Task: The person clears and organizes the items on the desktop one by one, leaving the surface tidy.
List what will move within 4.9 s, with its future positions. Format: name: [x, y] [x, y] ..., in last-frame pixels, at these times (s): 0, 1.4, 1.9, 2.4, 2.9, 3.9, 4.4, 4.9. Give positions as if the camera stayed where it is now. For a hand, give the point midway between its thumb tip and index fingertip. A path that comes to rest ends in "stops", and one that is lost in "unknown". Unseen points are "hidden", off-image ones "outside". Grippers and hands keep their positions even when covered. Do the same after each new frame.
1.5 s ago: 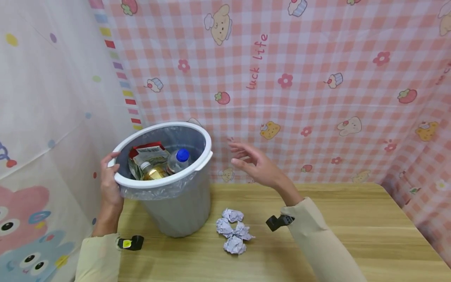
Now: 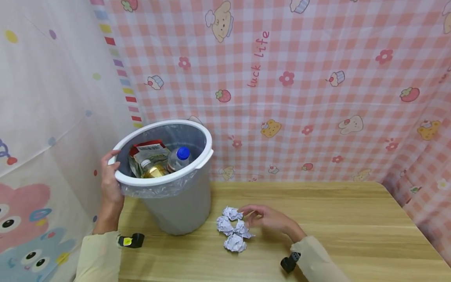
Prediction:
crumpled white paper ball: [242, 230] [242, 229] [242, 229] [243, 230] [245, 232] [246, 228] [245, 227] [246, 213]
right hand: [241, 214] [238, 223] [239, 223] [240, 226] [241, 226] [241, 222] [241, 220] [241, 207]

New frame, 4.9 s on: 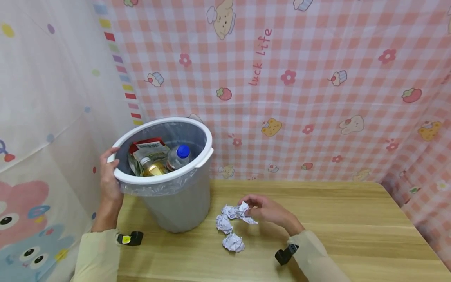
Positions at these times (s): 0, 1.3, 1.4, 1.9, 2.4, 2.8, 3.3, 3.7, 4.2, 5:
crumpled white paper ball: [245, 212] [237, 166] [238, 164] [238, 157] [232, 148] [227, 140] [220, 135] [207, 130] [190, 128] [162, 144]
right hand: [240, 206] [236, 162] [236, 160] [236, 154] [231, 145] [226, 138] [218, 132] [207, 128] [190, 126] [164, 140]

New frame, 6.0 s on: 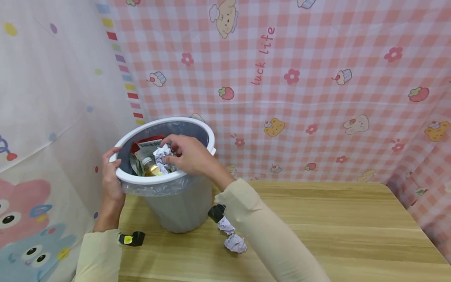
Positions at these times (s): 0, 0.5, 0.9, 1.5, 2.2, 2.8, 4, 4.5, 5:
right hand: [164, 153] [164, 150] [164, 150] [165, 149] [173, 147] [196, 143] [237, 163] [242, 177] [244, 187]

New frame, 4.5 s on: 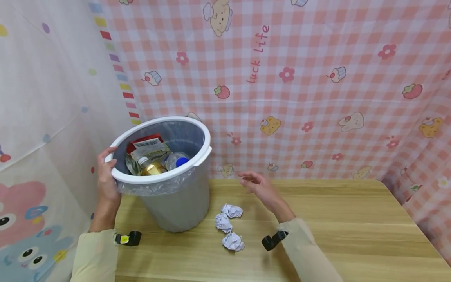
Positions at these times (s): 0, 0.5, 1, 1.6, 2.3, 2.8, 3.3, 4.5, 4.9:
crumpled white paper ball: [232, 211] [232, 211] [232, 211] [232, 211] [232, 211] [232, 210] [232, 210] [235, 201] [239, 195]
right hand: [238, 176] [241, 186] [240, 193] [236, 200] [234, 205] [234, 205] [235, 204] [238, 196] [241, 192]

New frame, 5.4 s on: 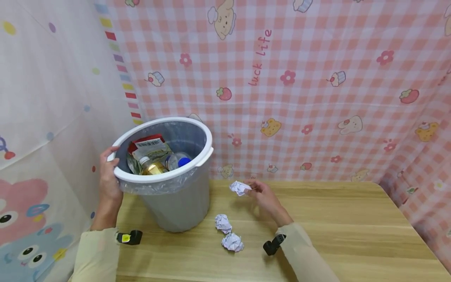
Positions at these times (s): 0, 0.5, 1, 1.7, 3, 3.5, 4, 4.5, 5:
crumpled white paper ball: [240, 188] [242, 180] [244, 171] [242, 161] [234, 143] [224, 137] [210, 134] [189, 140] [169, 145]
right hand: [243, 185] [245, 177] [247, 169] [245, 159] [239, 142] [230, 136] [217, 134] [197, 137] [177, 141]

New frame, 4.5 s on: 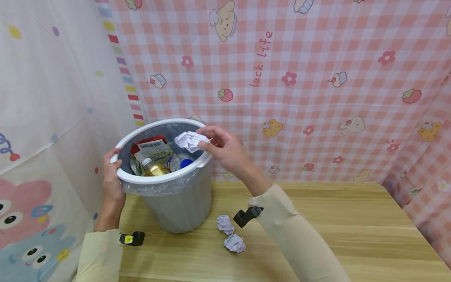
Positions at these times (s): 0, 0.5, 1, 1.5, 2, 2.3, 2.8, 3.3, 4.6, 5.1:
crumpled white paper ball: [191, 141] [171, 146] [160, 146] [158, 153] [159, 155] [159, 155] [159, 156] hidden hidden hidden
right hand: [199, 138] [179, 142] [168, 142] [167, 148] [166, 150] [167, 150] [167, 151] [165, 151] [184, 145] [200, 152]

